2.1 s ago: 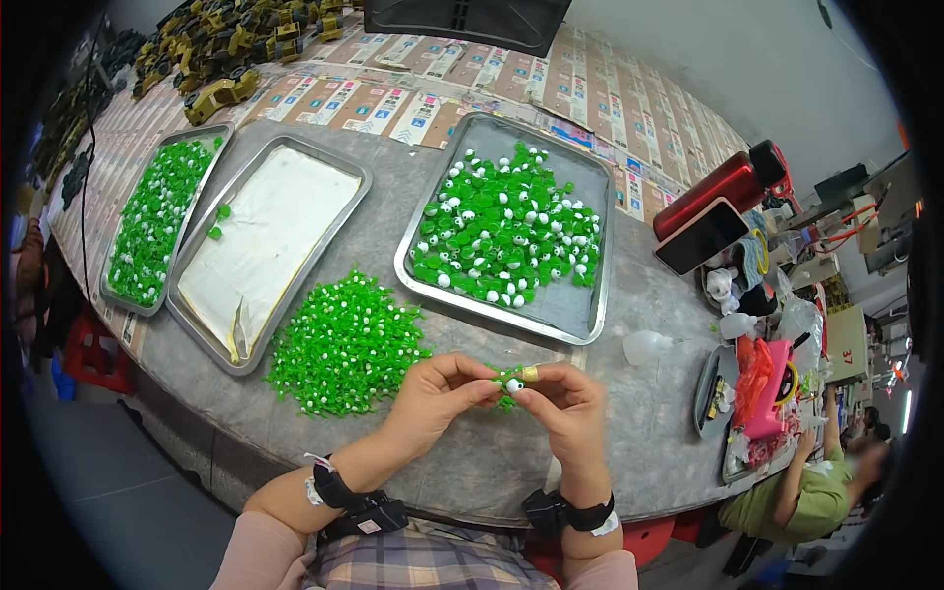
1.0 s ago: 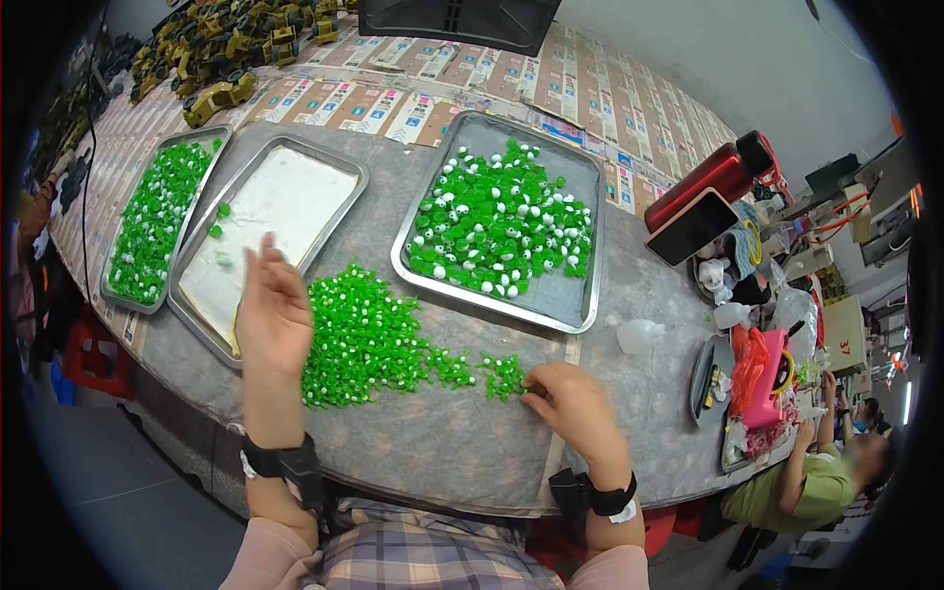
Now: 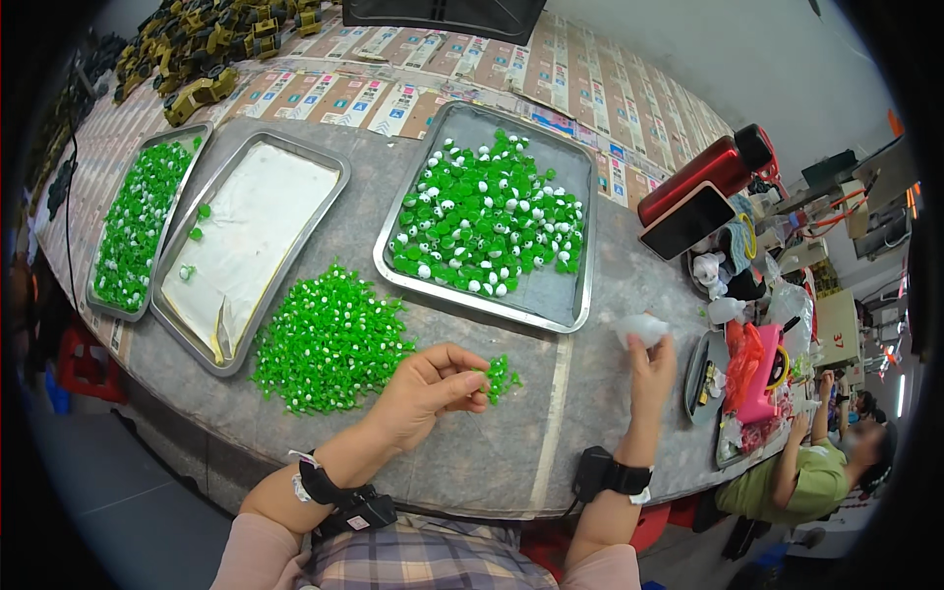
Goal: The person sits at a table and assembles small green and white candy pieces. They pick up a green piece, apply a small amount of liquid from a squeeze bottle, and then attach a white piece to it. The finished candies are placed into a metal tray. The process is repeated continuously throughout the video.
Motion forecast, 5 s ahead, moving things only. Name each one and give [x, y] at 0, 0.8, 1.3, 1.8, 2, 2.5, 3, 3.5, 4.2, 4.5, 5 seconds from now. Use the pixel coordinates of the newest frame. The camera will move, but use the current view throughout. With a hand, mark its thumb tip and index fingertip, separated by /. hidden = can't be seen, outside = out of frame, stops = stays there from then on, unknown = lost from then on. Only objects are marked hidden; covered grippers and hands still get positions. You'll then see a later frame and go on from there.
translucent squeeze bottle: [642, 330] [581, 403] [588, 397] [589, 404] [582, 400] [665, 320] hidden hidden [640, 337] stops
round white and green candy piece: hidden hidden hidden hidden hidden hidden hidden [527, 324] [492, 373] [498, 372] [491, 378]
small green candy piece: [485, 383] [480, 379] [478, 375] [482, 375] [480, 374] [475, 366] [475, 367] [476, 369] [478, 371] [482, 367] [480, 378]
left hand: [476, 374]/[484, 368] [472, 374]/[471, 370] [470, 371]/[472, 374] [473, 376]/[472, 365] [470, 375]/[473, 365] [464, 369]/[468, 359] [463, 369]/[466, 362] [466, 372]/[466, 364] [466, 368]/[472, 362] [467, 368]/[470, 361] [475, 384]/[473, 376]
right hand: [630, 336]/[651, 319] [555, 432]/[608, 383] [562, 420]/[614, 374] [575, 427]/[613, 383] [557, 421]/[604, 377] [656, 325]/[672, 308] [584, 288]/[590, 268] [540, 332]/[544, 320] [496, 383]/[498, 360] [509, 379]/[510, 359] [504, 381]/[499, 358]

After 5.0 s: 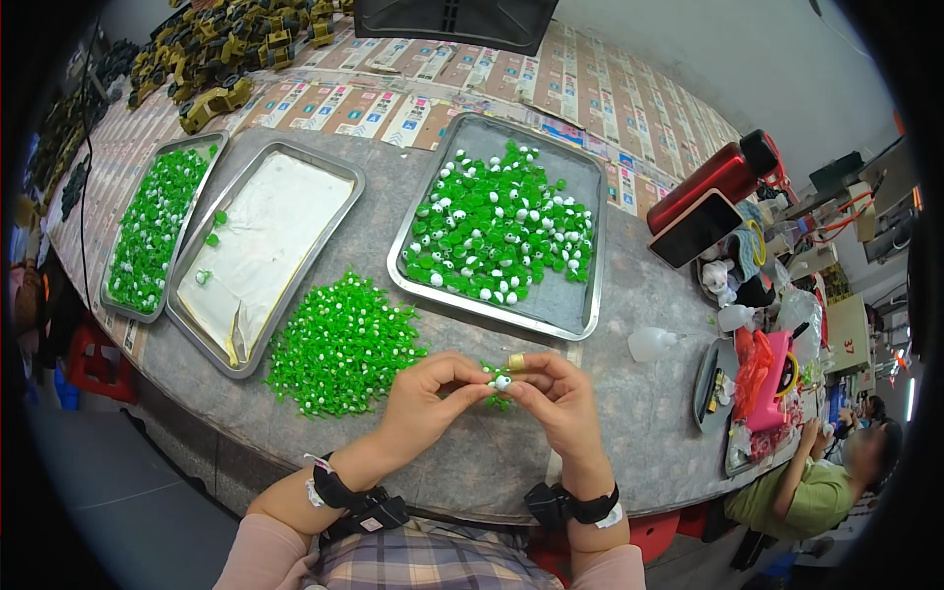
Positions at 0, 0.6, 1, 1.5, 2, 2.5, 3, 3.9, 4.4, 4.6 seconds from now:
translucent squeeze bottle: [649, 345] [649, 345] [649, 345] [649, 345] [653, 343] [647, 381] [586, 398] [604, 403] [606, 398] [667, 335]
round white and green candy piece: [501, 383] [480, 360] [212, 261] [214, 244] stops
small green candy piece: [491, 383] [472, 360] hidden hidden hidden hidden hidden hidden hidden hidden
small green candy piece: hidden hidden [527, 377] [515, 397] [495, 372] [494, 374] [494, 377] [492, 377] [492, 377] [487, 370]
left hand: [486, 390]/[484, 382] [459, 364]/[459, 364] [266, 262]/[284, 249] [507, 404]/[517, 387] [482, 372]/[493, 364] [480, 370]/[490, 363] [483, 376]/[490, 372] [483, 377]/[487, 369] [482, 379]/[487, 368] [476, 372]/[480, 362]
right hand: [514, 387]/[510, 364] [532, 361]/[527, 346] [534, 392]/[536, 374] [528, 398]/[536, 372] [646, 346]/[676, 331] [642, 407]/[672, 360] [545, 423]/[608, 376] [607, 425]/[627, 386] [592, 407]/[633, 372] [662, 340]/[680, 328]

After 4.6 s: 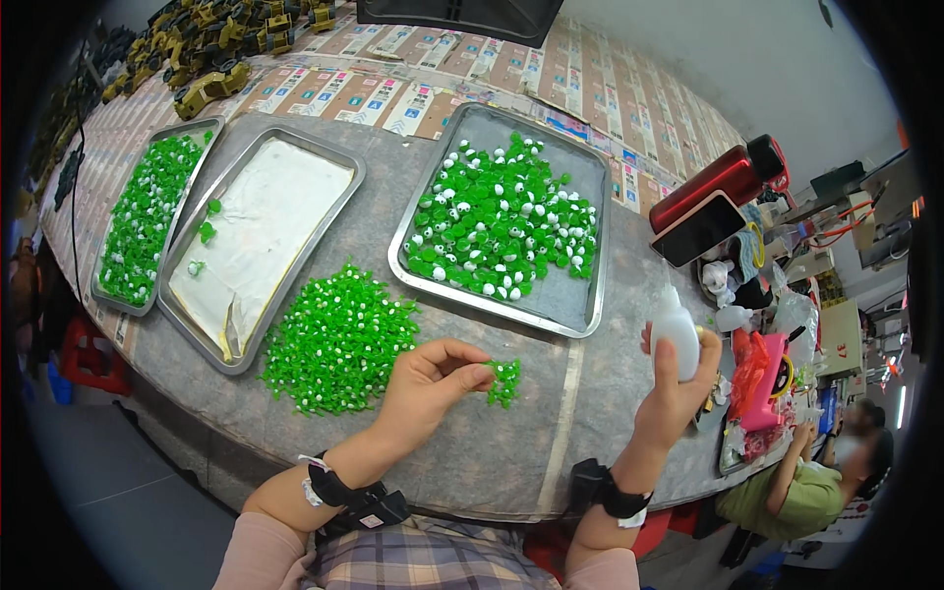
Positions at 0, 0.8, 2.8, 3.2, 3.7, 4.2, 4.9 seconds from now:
translucent squeeze bottle: [674, 336] [648, 338] stops
round white and green candy piece: hidden hidden [516, 381] [516, 385] [491, 359] [200, 257] [200, 257]
small green candy piece: [493, 367] [491, 364] [498, 377] [499, 384] [478, 353] hidden hidden
left hand: [481, 370]/[486, 359] [479, 367]/[484, 358] [490, 381]/[493, 373] [493, 391]/[492, 380] [457, 353]/[455, 347] [361, 286]/[389, 276] [492, 370]/[506, 366]
right hand: [669, 342]/[686, 330] [663, 323]/[685, 306] [520, 389]/[520, 365] [521, 386]/[514, 364] [537, 369]/[534, 353] [527, 386]/[533, 363] [554, 371]/[558, 363]

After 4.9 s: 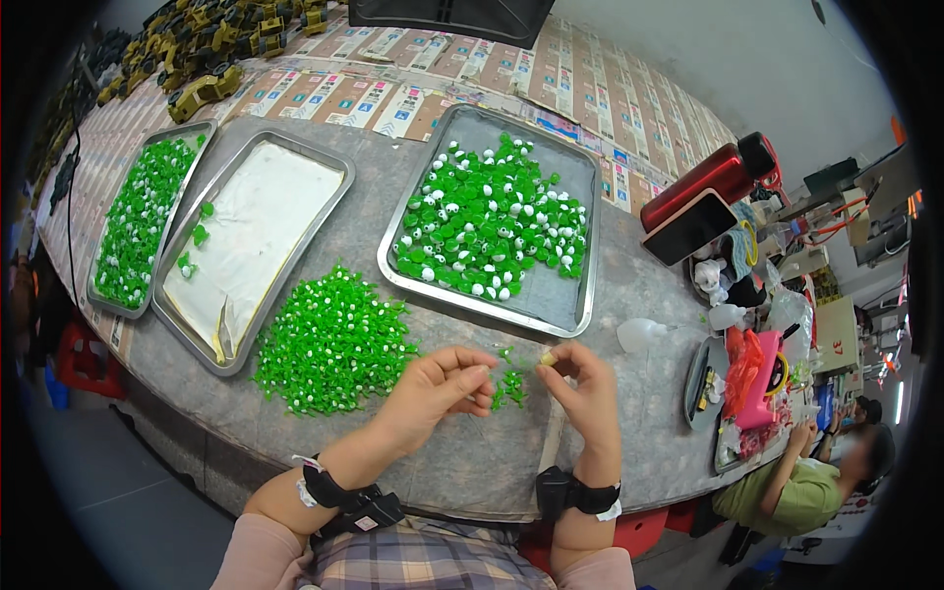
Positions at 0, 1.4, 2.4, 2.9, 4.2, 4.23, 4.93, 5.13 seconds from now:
translucent squeeze bottle: [637, 335] [637, 335] [657, 391] [595, 412] [591, 406] [590, 404] [641, 340] [641, 340]
small green candy piece: hidden [502, 395] [487, 380] [490, 386] [489, 384] [489, 384] [488, 375] [486, 376]
left hand: [479, 370]/[493, 365] [493, 399]/[498, 387] [475, 380]/[483, 375] [480, 384]/[485, 382] [481, 388]/[484, 375] [480, 388]/[483, 376] [478, 375]/[478, 368] [475, 376]/[478, 368]
right hand: [543, 371]/[546, 362] [514, 387]/[515, 371] [661, 419]/[675, 370] [557, 439]/[615, 391] [567, 425]/[613, 381] [566, 425]/[613, 381] [670, 333]/[697, 320] [574, 313]/[579, 289]

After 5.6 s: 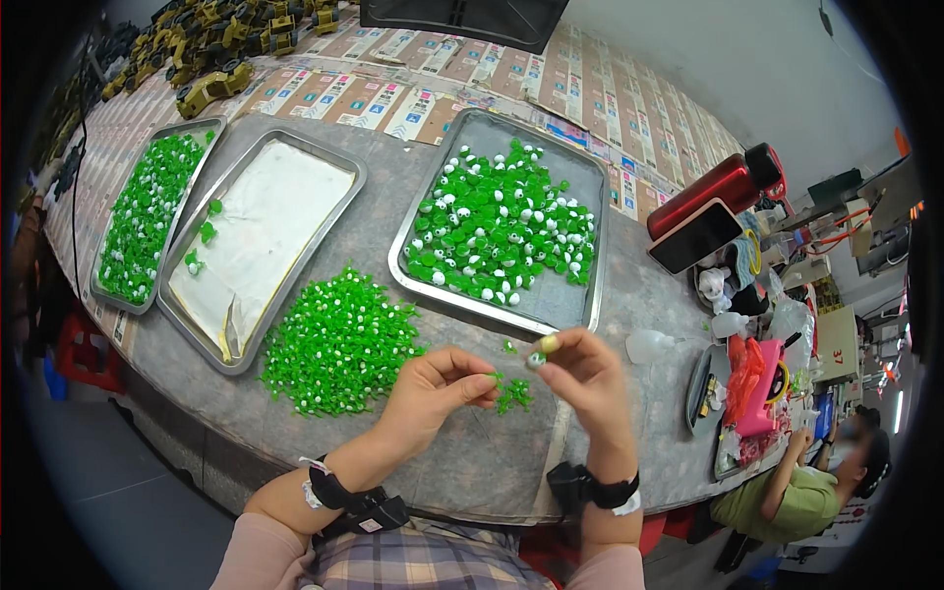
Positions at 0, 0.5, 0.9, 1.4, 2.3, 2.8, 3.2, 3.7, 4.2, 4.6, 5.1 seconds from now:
translucent squeeze bottle: [646, 347] [646, 347] [646, 347] [646, 347] [646, 347] [646, 347] [648, 346] [652, 394] [598, 410] [610, 405] [607, 411]
round white and green candy piece: [535, 360] [527, 378] [511, 382] [512, 391] [245, 232] [210, 234] stops
small green candy piece: [509, 347] [509, 347] [509, 347] [509, 347] [512, 345] [503, 389] [505, 388] [493, 380] stops
left hand: [484, 378]/[490, 372] [487, 378]/[492, 375] [488, 380]/[489, 376] [494, 395]/[494, 389] [257, 259]/[273, 245] [503, 398]/[507, 383] [498, 389]/[504, 379] [481, 378]/[488, 374] [483, 380]/[488, 377] stops
right hand: [545, 365]/[547, 346] [527, 386]/[536, 364] [516, 392]/[520, 374] [517, 399]/[514, 376] [530, 352]/[531, 336] [520, 403]/[517, 373] [652, 351]/[673, 335] [650, 422]/[672, 377] [573, 432]/[622, 390] [594, 426]/[632, 383] [600, 434]/[626, 391]

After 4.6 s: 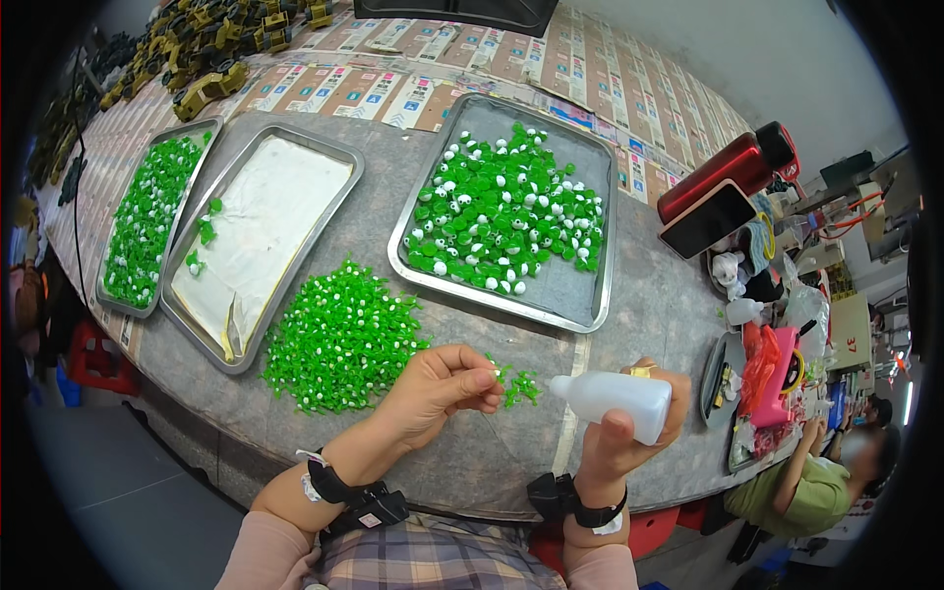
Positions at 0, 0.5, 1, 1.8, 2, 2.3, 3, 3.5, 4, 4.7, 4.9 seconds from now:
translucent squeeze bottle: [617, 401] [614, 407] [666, 382] [659, 339] stops
round white and green candy piece: hidden hidden hidden [519, 288] [523, 287] [515, 360] [515, 372] [507, 375] [512, 385] [191, 251] [191, 251]
left hand: [486, 372]/[491, 374] [488, 379]/[491, 368] [485, 376]/[487, 363] [480, 365]/[483, 357] [482, 365]/[485, 357] [486, 376]/[489, 365] [482, 368]/[486, 361] [488, 377]/[488, 370] [494, 390]/[490, 382] [387, 298]/[414, 291] [462, 340]/[476, 329]
right hand: [598, 425]/[641, 377] [604, 433]/[635, 385] [671, 392]/[689, 362] [554, 298]/[564, 282] [532, 293]/[542, 281] [524, 369]/[532, 349] [521, 379]/[525, 357] [514, 385]/[518, 364] [518, 387]/[509, 366] [495, 362]/[508, 354] [503, 359]/[512, 349]

